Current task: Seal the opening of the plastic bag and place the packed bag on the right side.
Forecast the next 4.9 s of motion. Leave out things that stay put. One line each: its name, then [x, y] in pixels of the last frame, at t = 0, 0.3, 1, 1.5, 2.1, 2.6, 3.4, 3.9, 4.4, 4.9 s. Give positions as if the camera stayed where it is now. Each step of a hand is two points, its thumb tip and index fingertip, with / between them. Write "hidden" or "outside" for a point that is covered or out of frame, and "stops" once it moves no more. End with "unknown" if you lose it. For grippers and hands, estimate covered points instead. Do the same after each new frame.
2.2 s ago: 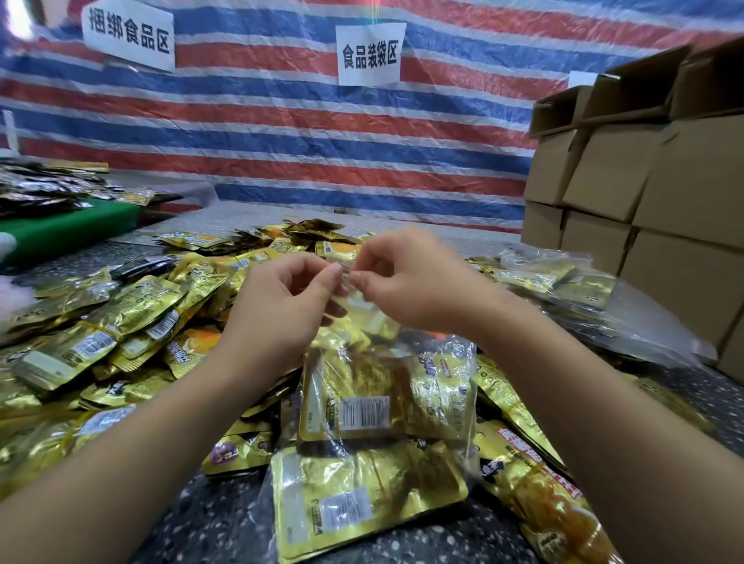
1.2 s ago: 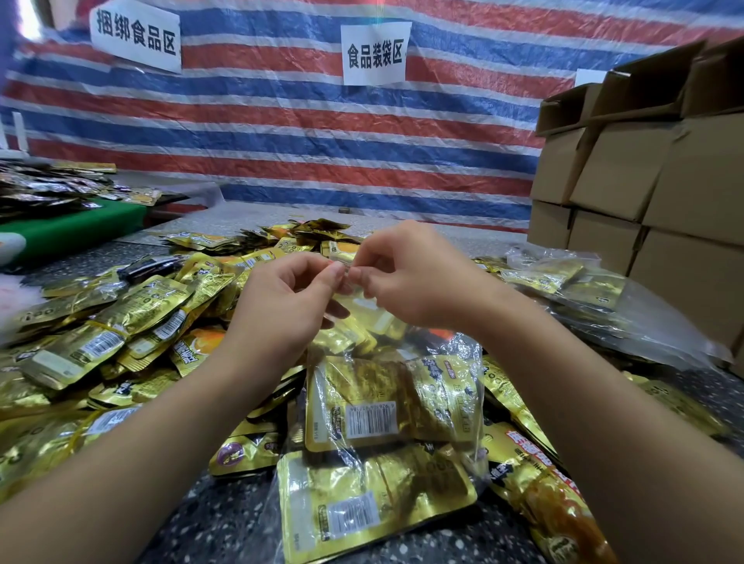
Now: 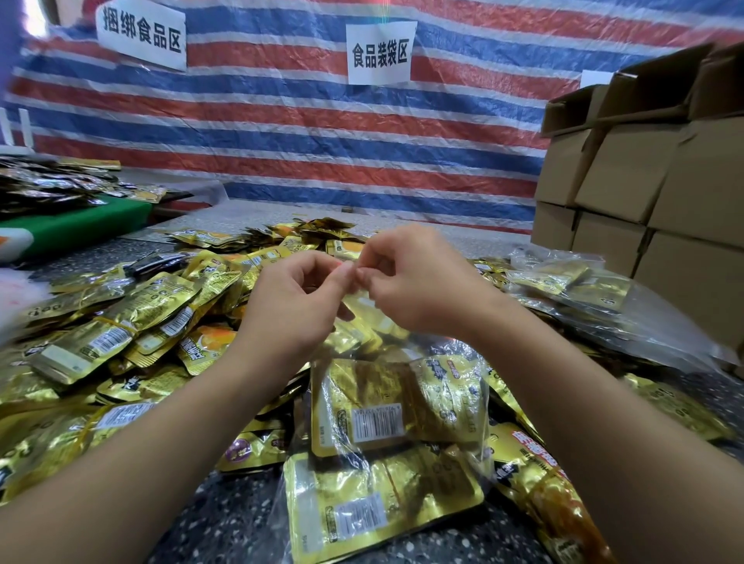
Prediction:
clear zip bag filled with gold packets: [388, 421] [385, 424] [378, 414] [380, 415] [396, 413] [378, 391] [420, 318] [575, 227] [603, 280] [603, 280]
left hand: [346, 264]/[356, 275] [335, 263]/[348, 273] [326, 249]/[340, 258] [324, 244]/[339, 264] [351, 247]/[374, 279] [336, 237]/[352, 249] [380, 299]/[389, 302] [365, 266]/[379, 292] [372, 290]/[385, 307] [352, 269]/[358, 326]
right hand: [352, 269]/[356, 284] [346, 272]/[359, 291] [452, 301]/[463, 318] [466, 298]/[475, 313] [475, 295]/[476, 310] [425, 393]/[399, 367] [432, 329]/[415, 333] [563, 231]/[531, 238] [540, 274]/[527, 279] [449, 291]/[444, 321]

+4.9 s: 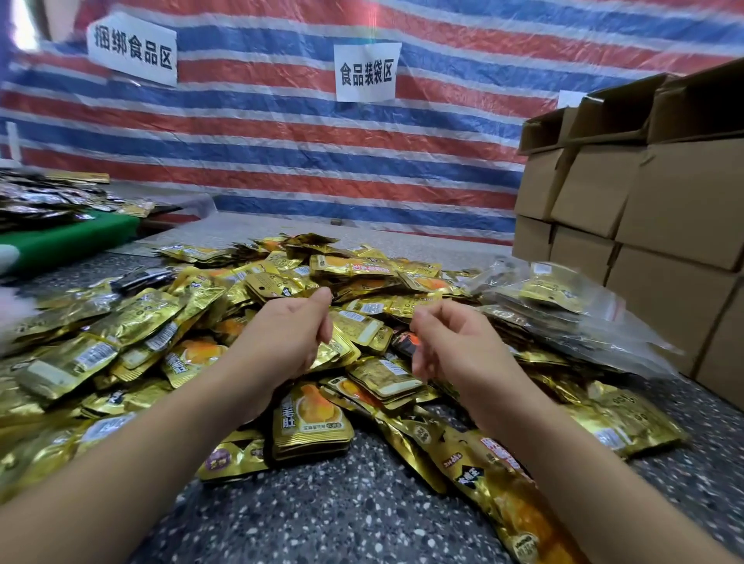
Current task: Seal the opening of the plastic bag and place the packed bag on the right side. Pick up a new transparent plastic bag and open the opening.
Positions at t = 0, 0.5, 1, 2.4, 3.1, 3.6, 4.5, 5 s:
clear zip bag: hidden hidden hidden outside outside [276, 330] [401, 299] [440, 287]
left hand: [324, 285]/[330, 338] [250, 226]/[235, 270] outside outside [113, 246]/[113, 256] [344, 279]/[368, 300] [421, 350]/[413, 312] [406, 331]/[386, 341]
right hand: [415, 305]/[410, 333] [387, 323]/[401, 383] [368, 339]/[394, 400] [368, 345]/[381, 398] [372, 342]/[389, 398] [404, 314]/[399, 361] [452, 298]/[444, 310] [406, 321]/[399, 335]

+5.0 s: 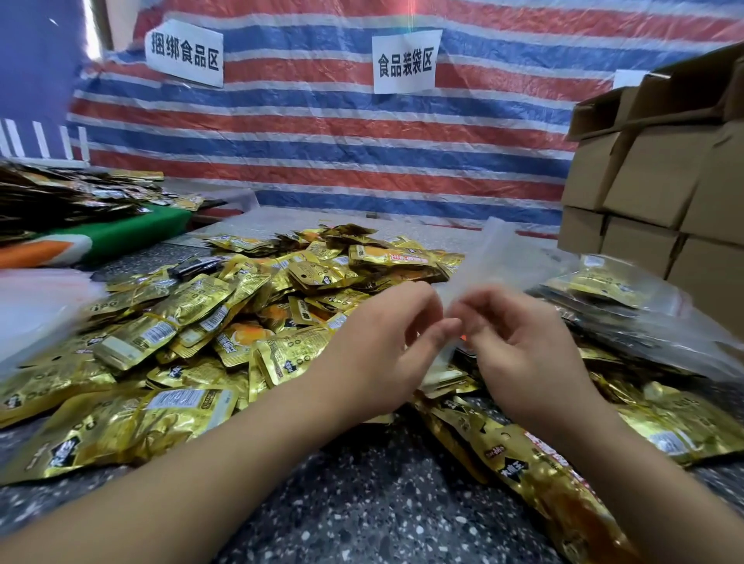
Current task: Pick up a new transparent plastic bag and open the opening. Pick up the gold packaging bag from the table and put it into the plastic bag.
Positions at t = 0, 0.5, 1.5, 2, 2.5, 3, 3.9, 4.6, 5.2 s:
clear zip bag: [494, 273] [498, 281] [467, 308] [496, 296] [471, 337] [463, 350] [444, 364] [467, 378] [442, 382]
gold packet bundle with black diamond logo: hidden hidden hidden hidden hidden hidden [380, 239] [513, 261] [456, 329]
left hand: [455, 319]/[433, 330] [464, 340]/[437, 348] [411, 301]/[444, 247] [498, 395]/[469, 346] [427, 256]/[416, 302] [407, 300]/[387, 333] [401, 291]/[369, 344] [415, 329]/[405, 351] [408, 309]/[403, 334]
right hand: [454, 309]/[447, 323] [445, 310]/[432, 331] [497, 306]/[507, 333] [510, 296]/[505, 304] [524, 305]/[554, 325] [513, 249]/[528, 269] [396, 241]/[394, 247] [525, 254]/[508, 242] [470, 340]/[445, 309]

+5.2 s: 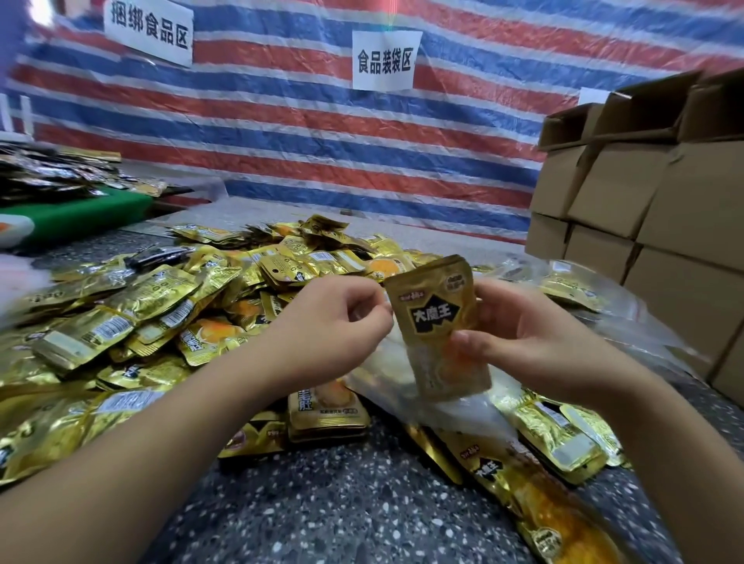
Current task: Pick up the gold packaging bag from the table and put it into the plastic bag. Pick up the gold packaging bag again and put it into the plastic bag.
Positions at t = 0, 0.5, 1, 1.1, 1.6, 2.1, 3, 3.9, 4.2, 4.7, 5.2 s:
clear zip bag: [424, 384] [445, 370] [451, 402] [450, 418] [439, 406] [433, 347] [383, 393] [385, 404] [387, 406] stops
gold packet bundle with black diamond logo: [438, 329] [475, 310] [480, 362] [470, 381] [430, 400] [426, 399] [387, 459] [392, 468] [390, 468] [394, 467] [396, 471]
gold packet bundle with red lettering: hidden hidden hidden hidden hidden hidden hidden hidden hidden [404, 271] [524, 248]
left hand: [390, 308]/[384, 334] [409, 285]/[405, 298] [416, 298]/[426, 344] [428, 311]/[430, 356] [419, 299]/[427, 334] [412, 276]/[416, 290] [361, 268]/[374, 293] [372, 300]/[372, 320] [372, 299]/[371, 322] [379, 304]/[376, 323] [393, 306]/[390, 322]
right hand: [452, 341]/[427, 309] [489, 313]/[464, 291] [486, 354]/[456, 345] [476, 379]/[450, 373] [428, 341]/[425, 377] [484, 274]/[485, 261] [450, 313]/[456, 302] [433, 320]/[386, 282] [409, 289]/[400, 286] [426, 281]/[424, 279] [527, 257]/[507, 240]

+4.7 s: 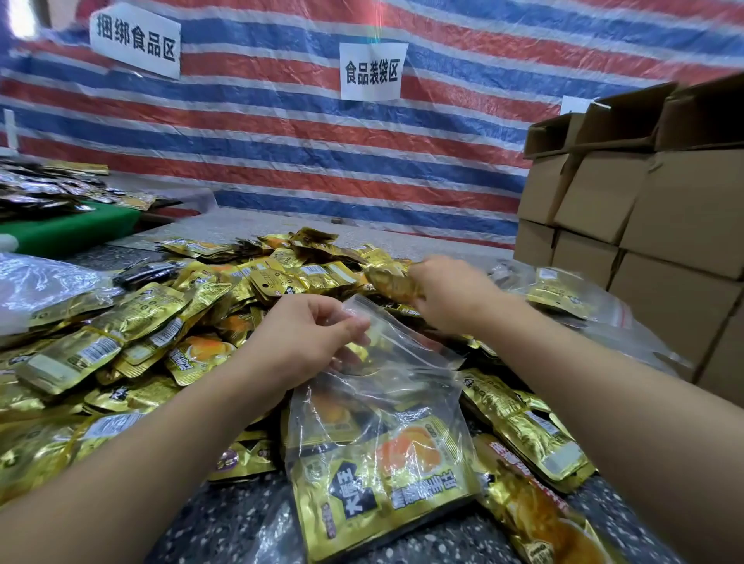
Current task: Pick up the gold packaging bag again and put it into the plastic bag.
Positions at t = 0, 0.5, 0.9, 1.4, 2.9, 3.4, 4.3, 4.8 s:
clear zip bag: [381, 419] [382, 421] [378, 421] [382, 423] [374, 426] [374, 420] [380, 430] [385, 393]
gold packet bundle with black diamond logo: [386, 481] [388, 486] [386, 484] [388, 489] [370, 499] [370, 498] [375, 506] [377, 472]
gold packet bundle with red lettering: [393, 283] [508, 260] [474, 284] [469, 294] [457, 307] [451, 309] [424, 379] [396, 367]
left hand: [368, 317]/[366, 336] [381, 319]/[379, 335] [380, 322]/[376, 337] [381, 309]/[380, 328] [383, 291]/[407, 319] [375, 282]/[402, 314] [389, 286]/[402, 326] [342, 250]/[381, 280]
right hand: [415, 292]/[413, 290] [511, 270]/[491, 252] [477, 300]/[466, 281] [466, 310]/[458, 291] [461, 321]/[452, 285] [456, 320]/[443, 286] [432, 321]/[429, 351] [459, 294]/[468, 281]

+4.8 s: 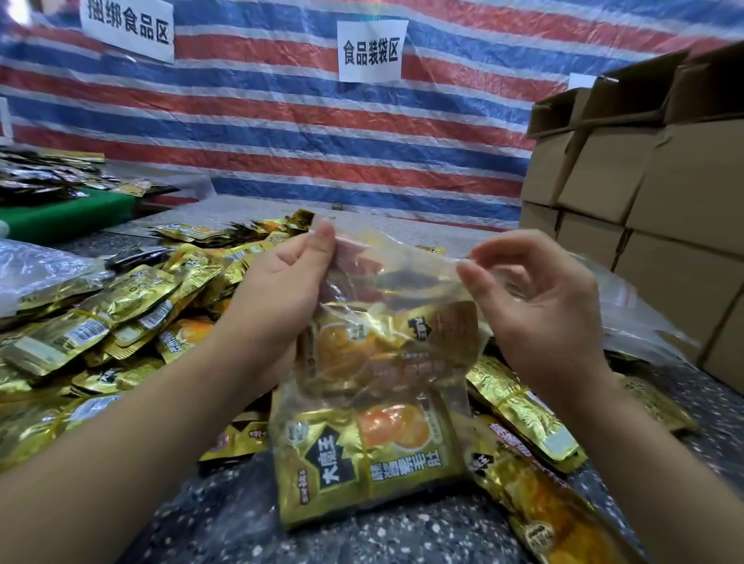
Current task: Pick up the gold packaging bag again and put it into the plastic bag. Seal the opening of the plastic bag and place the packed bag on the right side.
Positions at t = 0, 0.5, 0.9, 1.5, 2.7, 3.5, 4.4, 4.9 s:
clear zip bag: [378, 372] [395, 374] [388, 366] [378, 373] [391, 384] [390, 399] stops
gold packet bundle with black diamond logo: [370, 451] [395, 447] [381, 441] [367, 450] [384, 472] [388, 487] stops
gold packet bundle with red lettering: [389, 345] [399, 350] [394, 340] [387, 347] [395, 376] [392, 389] [396, 396] [396, 396]
left hand: [332, 223]/[374, 255] [354, 250]/[370, 288] [339, 263]/[358, 283] [341, 253]/[367, 281] [337, 249]/[361, 262] [334, 244]/[362, 258] [331, 253]/[349, 265] [332, 258]/[347, 271]
right hand: [456, 270]/[466, 256] [461, 274]/[446, 297] [444, 285]/[441, 313] [443, 339]/[452, 370] [462, 274]/[461, 263] [336, 254]/[358, 268] [338, 256]/[351, 270] [337, 258]/[350, 273]

